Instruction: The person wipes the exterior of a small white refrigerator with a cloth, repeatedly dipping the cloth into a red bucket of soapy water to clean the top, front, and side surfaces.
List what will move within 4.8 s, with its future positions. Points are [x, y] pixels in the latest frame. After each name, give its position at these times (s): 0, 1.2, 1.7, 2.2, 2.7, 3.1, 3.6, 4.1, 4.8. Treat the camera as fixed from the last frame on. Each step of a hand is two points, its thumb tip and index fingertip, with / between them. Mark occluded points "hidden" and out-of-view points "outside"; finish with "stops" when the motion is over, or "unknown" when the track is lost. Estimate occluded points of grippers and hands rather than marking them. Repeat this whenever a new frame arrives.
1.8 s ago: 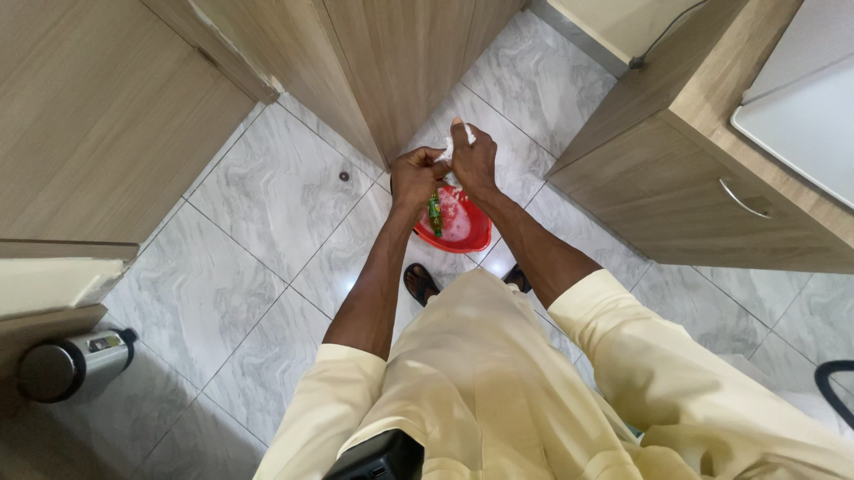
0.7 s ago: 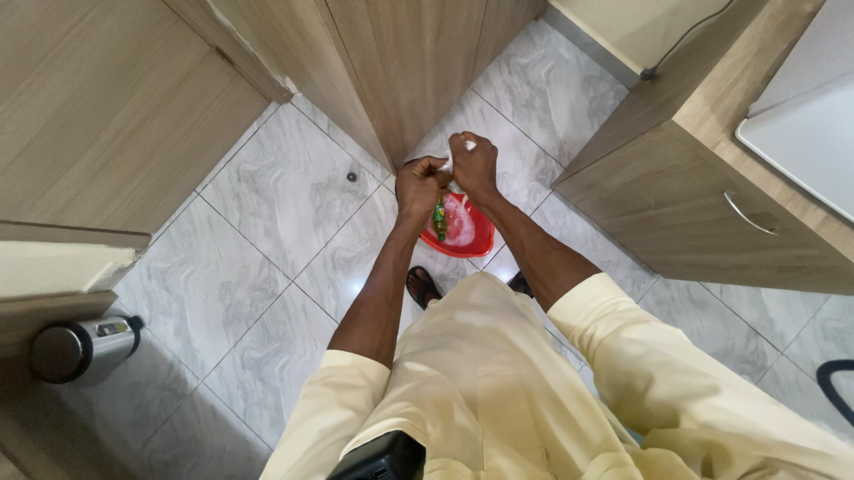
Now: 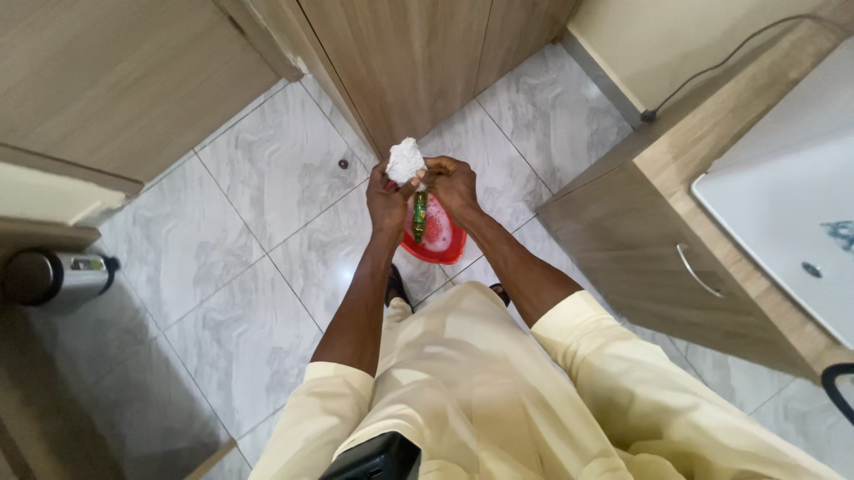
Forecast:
small white cloth: [404, 161] [404, 164] [382, 183] [559, 34] outside outside outside outside outside
left hand: [418, 179]/[396, 160] [407, 176]/[392, 163] [389, 187]/[370, 187] [557, 49]/[548, 40] outside outside outside outside outside
right hand: [421, 174]/[422, 166] [446, 185]/[433, 165] [478, 130]/[467, 121] [573, 30]/[573, 30] outside outside outside outside outside

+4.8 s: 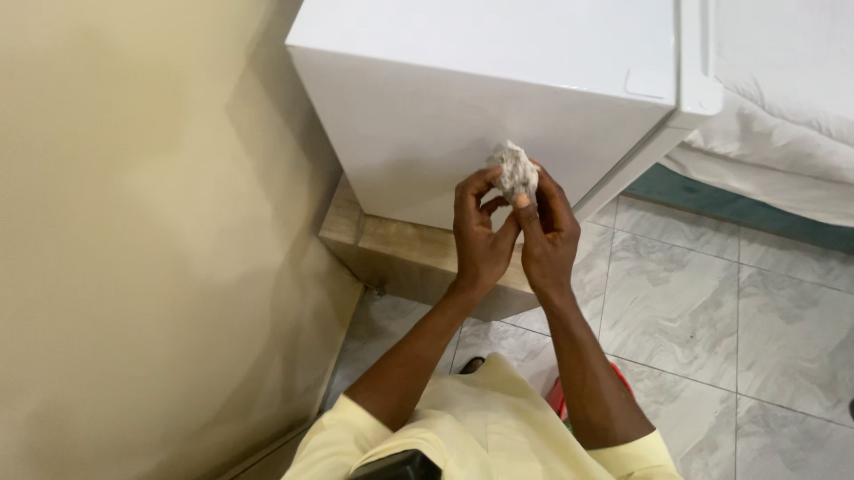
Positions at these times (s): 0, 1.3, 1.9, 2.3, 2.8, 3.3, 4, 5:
small white cloth: [514, 172] [655, 174] [583, 175] [583, 157] [527, 170] [560, 179] [689, 191] [612, 210]
left hand: [524, 209]/[499, 170] [435, 111]/[450, 86] [437, 112]/[453, 88] [440, 113]/[453, 89] [435, 115]/[447, 92] [520, 154]/[541, 115] [533, 157]/[560, 128] [536, 158]/[562, 128]
right hand: [517, 198]/[527, 168] [619, 176]/[656, 151] [555, 189]/[572, 168] [553, 179]/[563, 151] [521, 186]/[522, 164] [542, 201]/[544, 179] [648, 220]/[683, 182] [582, 239]/[608, 199]

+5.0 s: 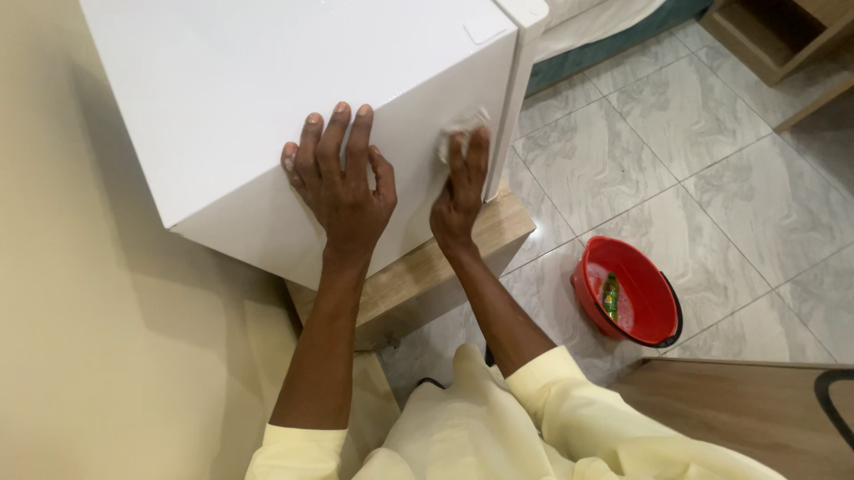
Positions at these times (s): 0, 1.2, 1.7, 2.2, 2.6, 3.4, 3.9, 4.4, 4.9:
small white cloth: [463, 137] [483, 200] [443, 79] [439, 218] [417, 130] [416, 119] [434, 221] [505, 69] [444, 213]
left hand: [368, 148]/[365, 111] [365, 142]/[367, 105] [365, 135]/[370, 93] [365, 135]/[374, 90] [386, 124]/[373, 84] [364, 127]/[370, 76] [350, 129]/[367, 76] [346, 130]/[360, 76] [343, 128]/[359, 79]
right hand: [461, 176]/[452, 133] [475, 207]/[482, 187] [430, 144]/[429, 98] [442, 207]/[445, 197] [404, 178]/[398, 143] [403, 179]/[394, 138] [430, 228]/[444, 208] [488, 114]/[497, 69] [443, 225]/[454, 204]

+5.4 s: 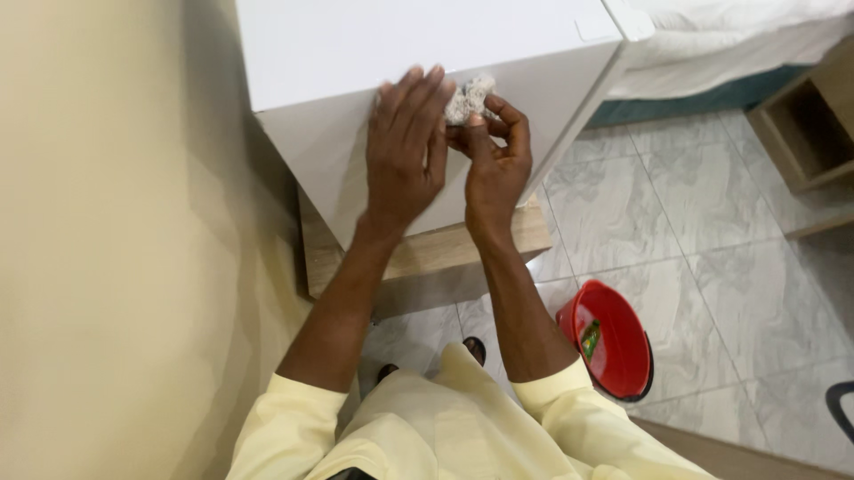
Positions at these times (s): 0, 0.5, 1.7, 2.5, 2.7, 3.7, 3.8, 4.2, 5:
small white cloth: [468, 100] [394, 113] [346, 223] [324, 237] [381, 222] [411, 198] [369, 210] [317, 211] [281, 199]
left hand: [436, 123]/[447, 83] [436, 143]/[414, 116] [351, 218]/[366, 226] [341, 229]/[322, 232] [385, 218]/[376, 217] [417, 203]/[415, 201] [377, 212]/[365, 210] [335, 209]/[306, 210] [300, 191]/[264, 191]
right hand: [475, 121]/[487, 99] [449, 136]/[441, 109] [478, 77]/[467, 64] [477, 79]/[466, 61] [474, 76]/[464, 58] [474, 80]/[454, 58] [480, 81]/[459, 58] [488, 77]/[468, 55] [480, 76]/[459, 50]

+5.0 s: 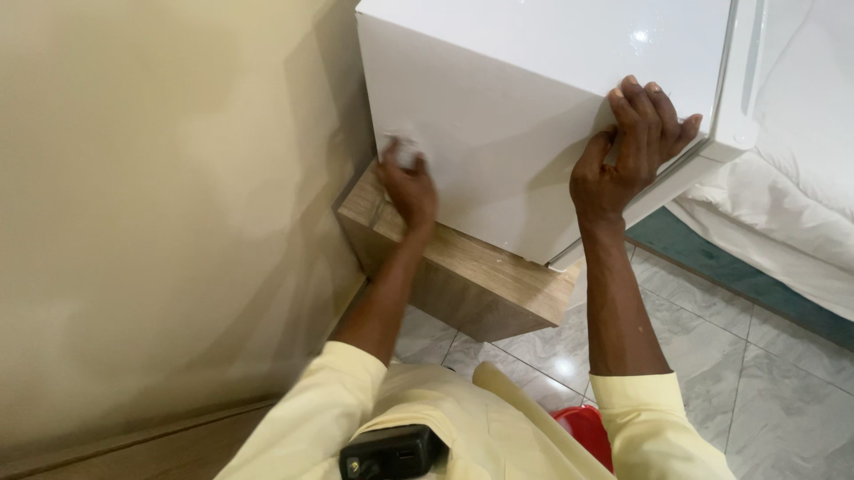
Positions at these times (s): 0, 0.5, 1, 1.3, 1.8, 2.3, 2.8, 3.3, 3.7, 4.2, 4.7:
small white cloth: [403, 152] [409, 155] [487, 159] [407, 154] [512, 121] [395, 94] [491, 100] [377, 15] [581, 80] [386, 23] [385, 198]
left hand: [420, 154]/[395, 139] [421, 164]/[405, 148] [496, 174]/[497, 147] [417, 162]/[400, 146] [533, 142]/[539, 114] [398, 96]/[376, 76] [500, 121]/[504, 93] [377, 27]/outside [579, 112]/[589, 68] [385, 69]/[380, 17] [393, 202]/[379, 192]
right hand: [616, 129]/[607, 96] [609, 126]/[599, 92] [606, 126]/[600, 92] [598, 124]/[590, 90] [600, 128]/[592, 94] [606, 125]/[595, 90] [603, 123]/[593, 88] [606, 126]/[595, 91] [603, 117]/[600, 91] [605, 130]/[598, 95] [602, 129]/[595, 94]

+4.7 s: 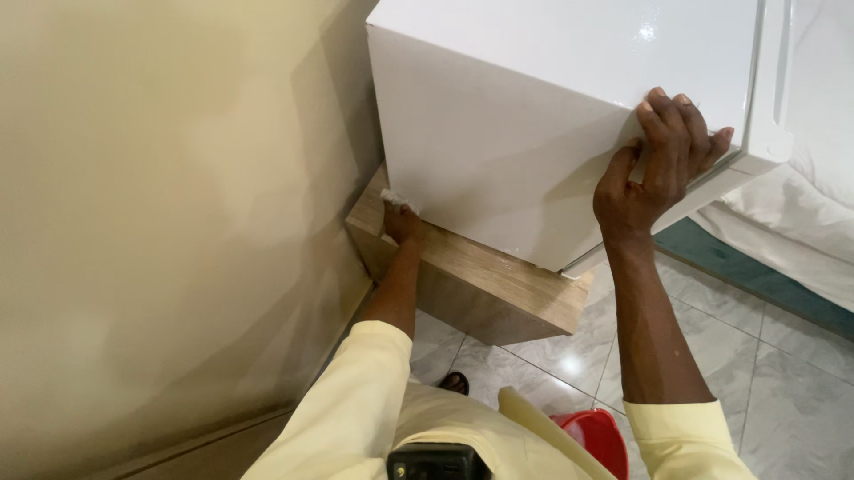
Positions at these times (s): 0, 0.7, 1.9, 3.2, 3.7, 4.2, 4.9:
small white cloth: [398, 203] [448, 152] [471, 234] [489, 141] [601, 135] [465, 42] [653, 110]
left hand: [405, 207]/[392, 197] [457, 170]/[431, 152] [484, 237]/[468, 234] [504, 150]/[471, 139] [596, 163]/[605, 128] [482, 64]/[452, 22] [615, 146]/[648, 94]
right hand: [639, 144]/[635, 108] [647, 143]/[643, 113] [657, 135]/[664, 101] [674, 134]/[683, 96] [671, 132]/[680, 98] [649, 131]/[654, 93] [629, 153]/[681, 106]

